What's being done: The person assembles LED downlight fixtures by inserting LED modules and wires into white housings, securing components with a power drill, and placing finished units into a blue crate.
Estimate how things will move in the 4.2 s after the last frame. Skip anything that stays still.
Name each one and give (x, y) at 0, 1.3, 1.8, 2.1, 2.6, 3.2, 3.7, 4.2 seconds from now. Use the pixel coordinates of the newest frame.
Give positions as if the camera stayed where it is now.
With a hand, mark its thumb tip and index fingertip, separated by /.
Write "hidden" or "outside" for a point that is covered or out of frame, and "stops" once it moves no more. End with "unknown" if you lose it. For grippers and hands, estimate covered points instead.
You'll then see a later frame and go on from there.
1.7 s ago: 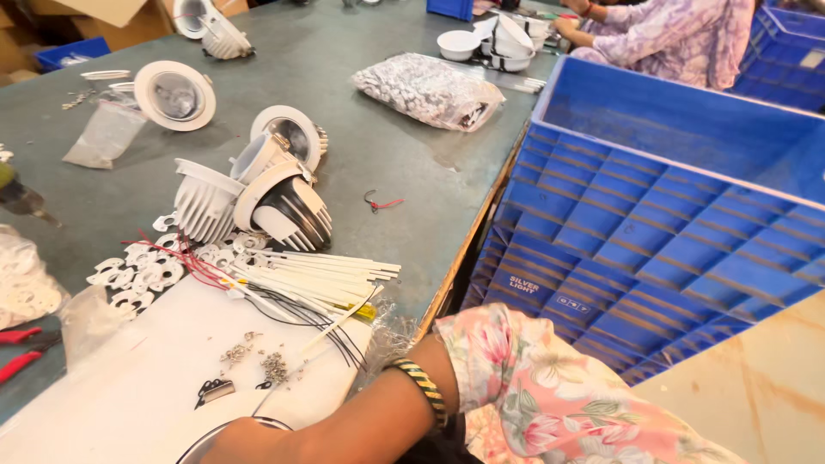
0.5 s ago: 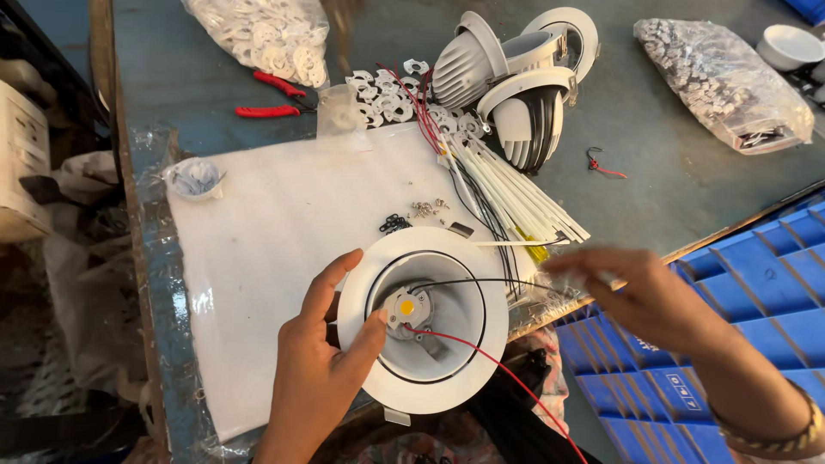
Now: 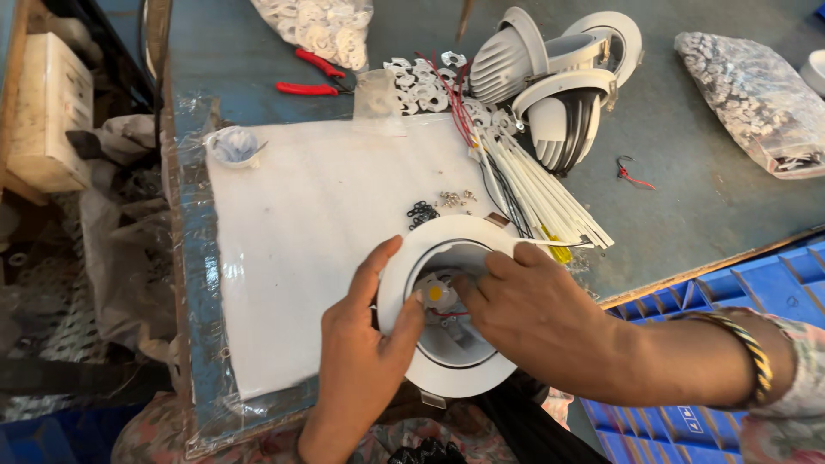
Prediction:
white downlight housing with LED module and wires: (454, 307) (445, 308) (445, 308) (442, 305) (447, 305) (437, 296) (443, 275) (446, 275)
left hand: (414, 299)/(395, 240) (411, 309)/(384, 249) (414, 314)/(384, 249) (410, 314)/(383, 247) (411, 314)/(385, 248) (397, 298)/(381, 241) (389, 288)/(369, 230) (384, 285)/(353, 223)
right hand: (486, 324)/(461, 270) (447, 328)/(443, 325) (454, 333)/(441, 323) (443, 334)/(432, 319) (451, 337)/(436, 323) (510, 327)/(492, 295) (439, 341)/(435, 323) (482, 349)/(476, 355)

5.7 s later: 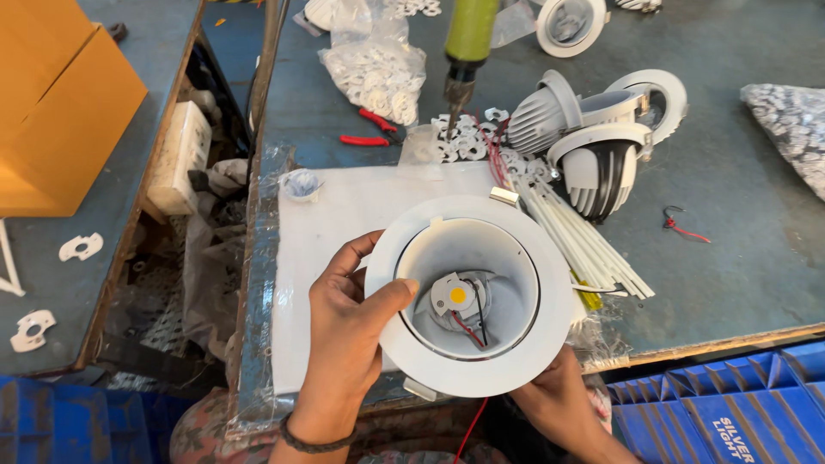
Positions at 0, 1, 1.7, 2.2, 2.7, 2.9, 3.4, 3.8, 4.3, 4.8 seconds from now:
white downlight housing with LED module and wires: (467, 295) (425, 284) (437, 295) (409, 303) (406, 281) stops
white sleeve tube: (597, 290) (597, 290) (597, 290) (597, 290) (597, 290) (597, 290) (597, 290) (587, 289) (657, 372) (643, 363)
left hand: (407, 284)/(394, 238) (382, 276)/(376, 245) (391, 287)/(380, 244) (399, 261)/(397, 225) (370, 343)/(384, 364) (440, 390)/(446, 385) (432, 409)/(433, 416) (462, 399)/(461, 394) (480, 386)/(474, 376) (484, 386)/(481, 375)
right hand: (494, 370)/(491, 350) (439, 363)/(430, 376) (460, 369)/(454, 356) unknown

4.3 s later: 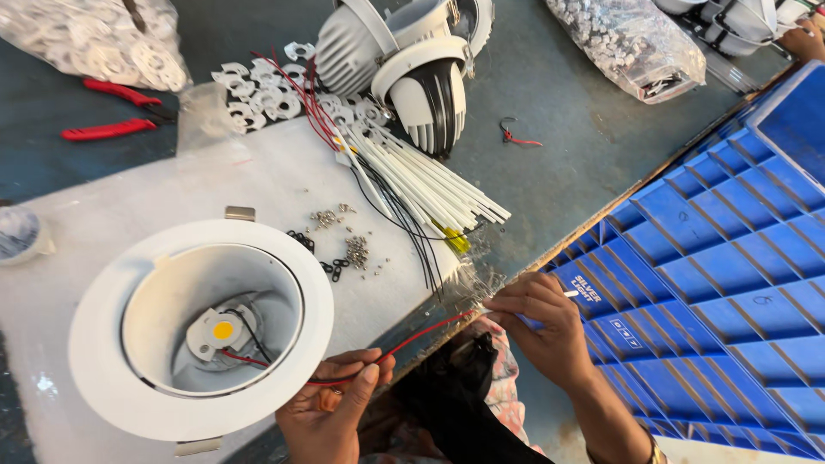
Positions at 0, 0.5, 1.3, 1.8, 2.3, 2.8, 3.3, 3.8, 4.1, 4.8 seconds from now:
white downlight housing with LED module and wires: (202, 329) (202, 329) (202, 329) (202, 329) (202, 329) (202, 329) (202, 329) (226, 314) (233, 305) (214, 325)
white sleeve tube: (528, 300) (517, 298) (511, 297) (489, 302) (479, 301) (474, 299) (422, 357) (412, 367) (386, 384) (348, 403)
left hand: (369, 371)/(359, 364) (372, 370)/(365, 362) (372, 370)/(364, 362) (373, 376)/(364, 368) (372, 373)/(362, 366) (373, 373)/(363, 367) (374, 356)/(371, 345) (323, 346)/(346, 322) (324, 347)/(352, 325) (279, 382)/(248, 349)
right hand: (492, 314)/(490, 300) (477, 316)/(481, 304) (470, 313)/(471, 305) (451, 322)/(450, 312) (445, 322)/(443, 314) (444, 322)/(443, 311) (410, 359)/(410, 345) (399, 362)/(403, 343) (379, 366)/(379, 351) (327, 365)/(329, 356)

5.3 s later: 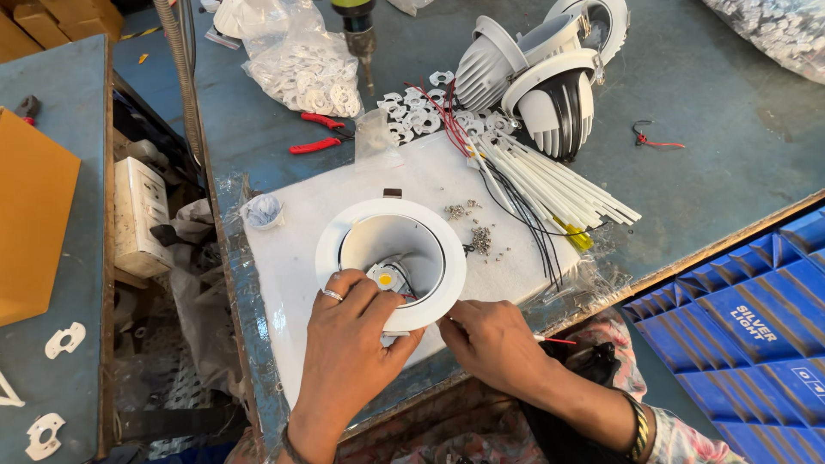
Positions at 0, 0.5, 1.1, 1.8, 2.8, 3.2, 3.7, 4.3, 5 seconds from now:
white sleeve tube: (470, 330) hidden hidden (451, 327) (471, 333) (464, 339) (461, 361) (426, 365) (438, 377)
left hand: (419, 327)/(398, 302) (414, 348)/(402, 311) (414, 339)/(400, 309) (392, 282)/(391, 291) (387, 271)/(401, 232) (365, 292)/(319, 246) (348, 284)/(327, 238) (350, 276)/(323, 231) (343, 286)/(325, 253)
right hand: (447, 325)/(451, 322) (435, 313)/(426, 313) (440, 335)/(436, 344) (472, 364)/(457, 365) (552, 363)/(536, 353) (442, 308)/(434, 253) (420, 341)/(420, 311) (474, 256)/(464, 195) (481, 265)/(443, 236)

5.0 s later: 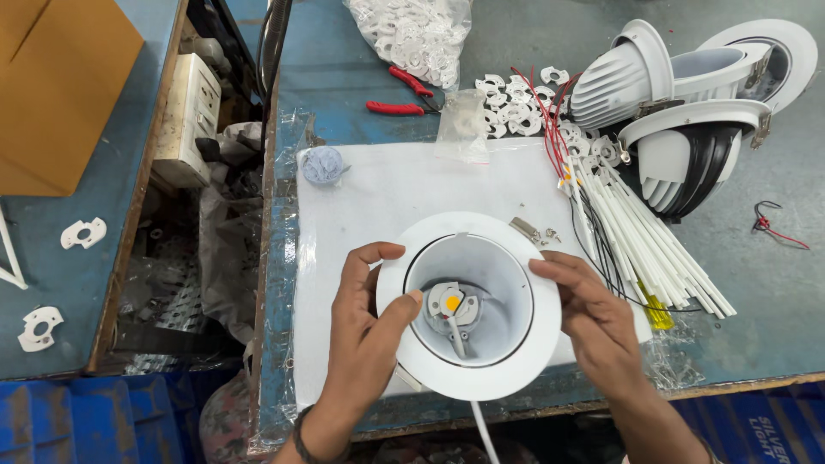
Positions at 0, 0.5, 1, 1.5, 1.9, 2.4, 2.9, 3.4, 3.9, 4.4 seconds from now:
left hand: (414, 302)/(403, 254) (420, 296)/(419, 254) (463, 443)/(428, 312) (448, 414)/(436, 311) (449, 404)/(418, 329) (457, 395)/(427, 325) (467, 399)/(427, 330) (469, 409)/(423, 338) (473, 402)/(437, 327) (475, 394)/(445, 329)
right hand: (570, 320)/(538, 272) (574, 313)/(543, 265) (516, 333)/(467, 303) (513, 335)/(462, 297) (503, 332)/(464, 309) (504, 330)/(470, 307) (503, 332)/(464, 282) (493, 411)/(473, 275) (482, 420)/(467, 298) (475, 413)/(464, 315)

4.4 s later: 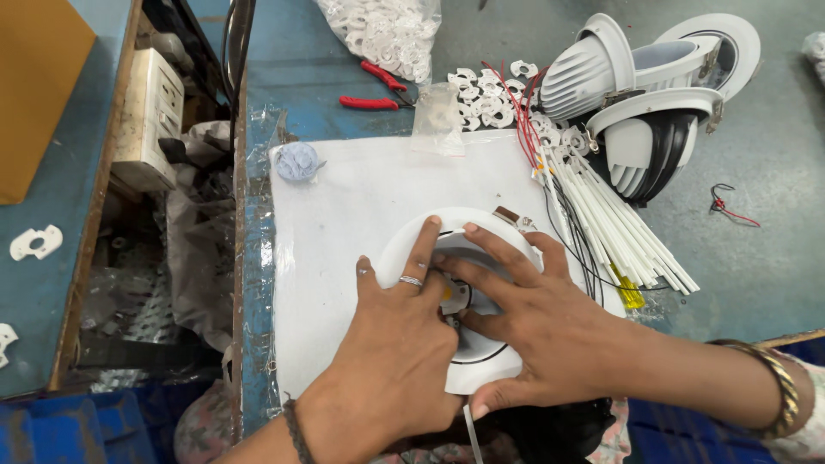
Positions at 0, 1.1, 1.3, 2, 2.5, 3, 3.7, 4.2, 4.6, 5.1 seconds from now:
white downlight housing with LED module and wires: (455, 300) (479, 311) stops
small black cable clamp: hidden (523, 282) (526, 290) (539, 327) (552, 365) (564, 365) (596, 443) (543, 399) (503, 366) (541, 383)
left hand: (469, 395)/(436, 330) (442, 358)/(434, 364) (584, 435)/(552, 435) (618, 389)/(604, 394) (539, 373)/(541, 379) (560, 385)/(553, 384) (614, 456)/(608, 424) (460, 403)/(460, 389) (495, 384)/(489, 356) (528, 402)/(533, 372)
right hand: (471, 416)/(455, 316) (531, 288)/(534, 281) (555, 279)/(559, 272) (587, 263)/(582, 263) (581, 250)/(575, 244) (577, 378)/(571, 363) (602, 449)/(605, 432) (544, 246)/(547, 240) (586, 289)/(580, 284) (551, 383)/(549, 364)

